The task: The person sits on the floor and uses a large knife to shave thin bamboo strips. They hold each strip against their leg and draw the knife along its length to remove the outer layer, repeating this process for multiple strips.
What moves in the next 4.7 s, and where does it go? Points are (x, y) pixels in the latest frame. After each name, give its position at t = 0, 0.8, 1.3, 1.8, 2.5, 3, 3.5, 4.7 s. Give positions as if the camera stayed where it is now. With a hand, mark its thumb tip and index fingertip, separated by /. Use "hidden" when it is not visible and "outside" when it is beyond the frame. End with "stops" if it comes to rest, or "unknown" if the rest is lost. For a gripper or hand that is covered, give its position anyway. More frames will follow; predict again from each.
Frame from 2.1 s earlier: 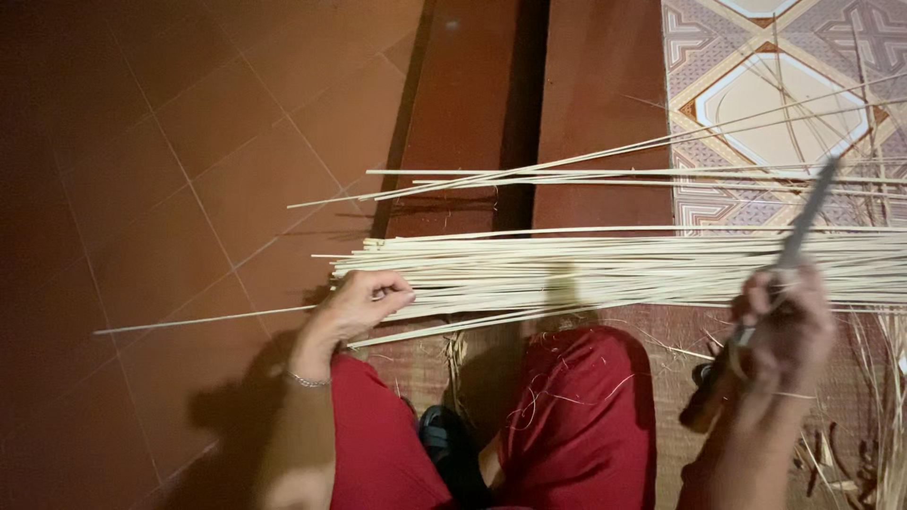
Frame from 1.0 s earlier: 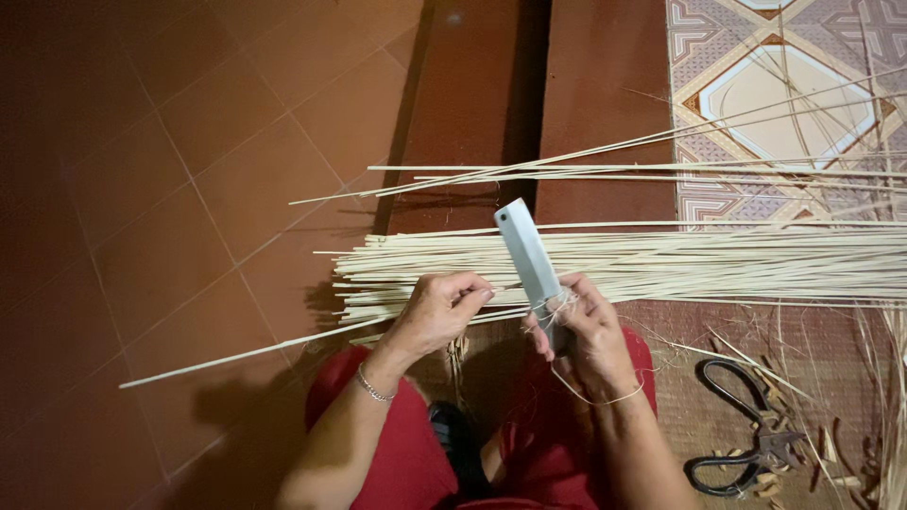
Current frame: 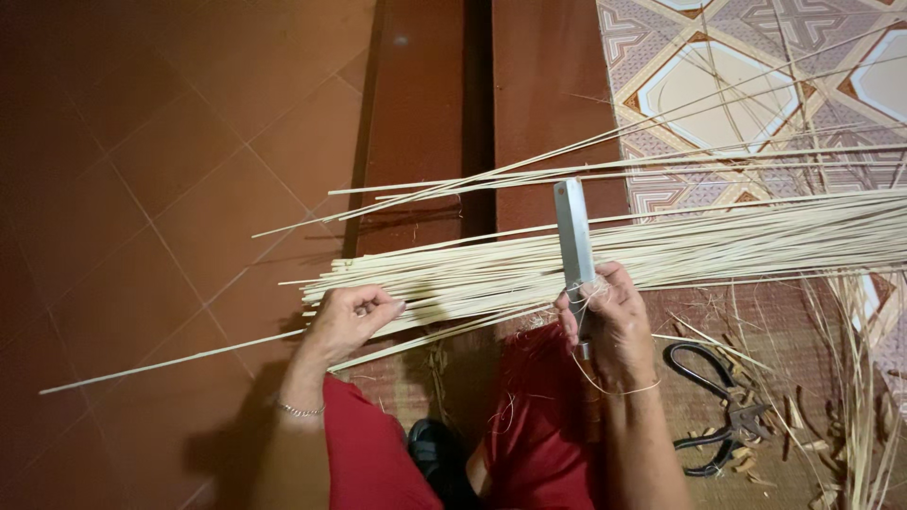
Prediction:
large steel knife with wooden handle: (581, 290) (550, 299) (618, 287) (623, 290) (492, 283) (490, 284) (456, 309) (488, 292)
long thin bamboo strip: (439, 299) (443, 313) (400, 308) (385, 286) (359, 248) (413, 271) (430, 291) (429, 293)
left hand: (403, 310)/(401, 310) (434, 316)/(436, 321) (401, 310)/(401, 314) (130, 197)/(132, 198) (301, 264)/(312, 262) (407, 295)/(408, 296) (423, 294)/(434, 282) (402, 310)/(402, 311)
right hand: (585, 284)/(588, 273) (556, 296)/(556, 283) (628, 279)/(629, 263) (632, 287)/(624, 258) (495, 273)/(481, 228) (491, 269)/(482, 254) (458, 300)/(455, 288) (492, 286)/(493, 282)

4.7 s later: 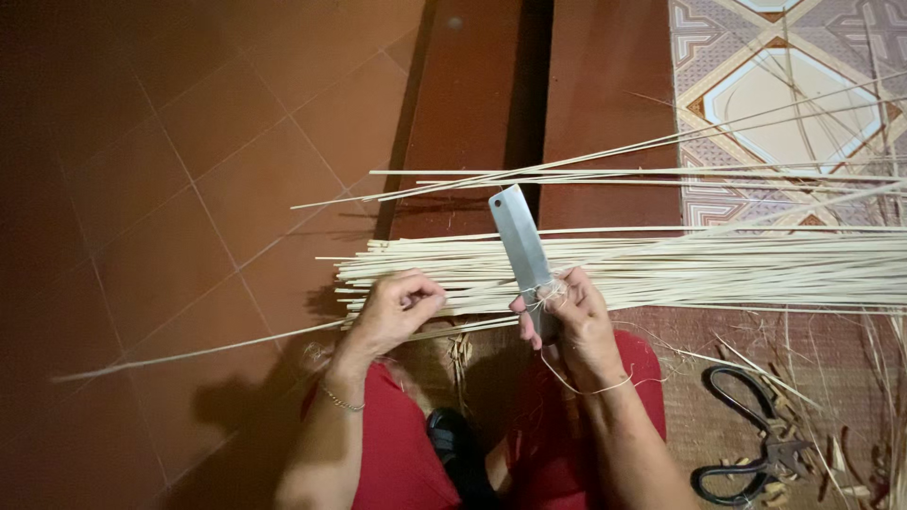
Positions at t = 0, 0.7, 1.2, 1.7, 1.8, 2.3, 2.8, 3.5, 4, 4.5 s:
large steel knife with wooden handle: (539, 295) (545, 291) (564, 286) (509, 303) (526, 295) (569, 285) (549, 290) (637, 278) (634, 280) (575, 287)
long thin bamboo strip: (475, 289) (468, 296) (442, 299) (434, 310) (422, 316) (403, 317) (387, 320) (344, 328) (371, 316) (483, 289)
left hand: (444, 302)/(445, 303) (444, 307)/(442, 310) (420, 309)/(423, 308) (460, 308)/(461, 310) (453, 310)/(454, 312) (433, 312)/(436, 310) (443, 307)/(443, 308) (408, 317)/(408, 315) (419, 288)/(426, 287) (453, 296)/(454, 294)
right hand: (544, 289)/(545, 285) (552, 285)/(551, 280) (570, 283)/(571, 276) (521, 301)/(519, 295) (536, 293)/(535, 287) (575, 283)/(578, 273) (558, 288)/(561, 277) (645, 270)/(648, 260) (631, 277)/(624, 256) (578, 283)/(577, 273)

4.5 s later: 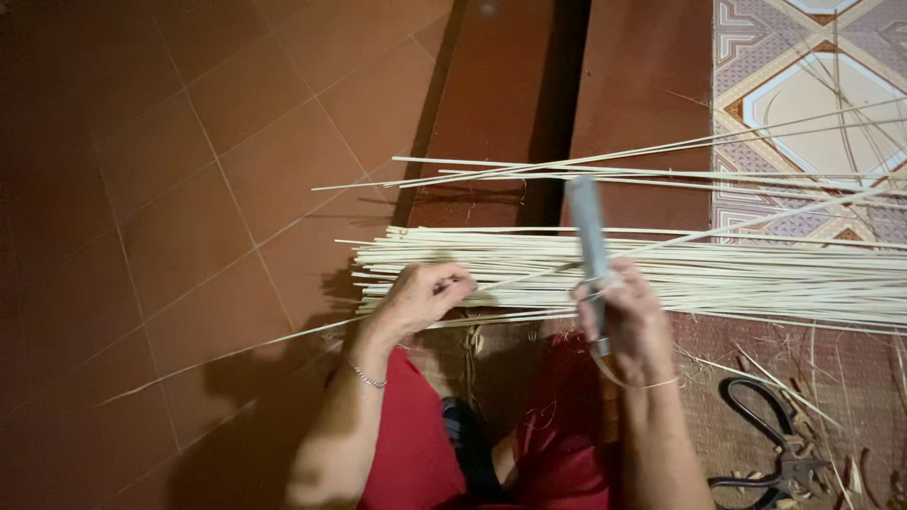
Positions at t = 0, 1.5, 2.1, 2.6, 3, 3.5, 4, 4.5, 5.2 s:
large steel knife with wooden handle: (598, 286) (608, 285) (614, 283) (604, 289) (519, 305) (563, 293) (603, 285) (537, 301) (599, 290)
long thin bamboo strip: (503, 282) (506, 278) (511, 278) (475, 278) (494, 291) (496, 289) (494, 288) (470, 298) (466, 295)
left hand: (472, 287)/(473, 285) (469, 289)/(473, 285) (465, 291)/(468, 287) (456, 288)/(463, 280) (485, 293)/(490, 290) (474, 299)/(480, 298) (458, 298)/(462, 297) (493, 296)/(494, 299) (467, 297)/(468, 298)
right hand: (602, 282)/(601, 271) (620, 277)/(619, 237) (626, 280)/(628, 236) (607, 286)/(603, 241) (527, 306)/(522, 292) (570, 289)/(570, 282) (612, 280)/(614, 271) (548, 301)/(546, 289) (610, 284)/(614, 271)

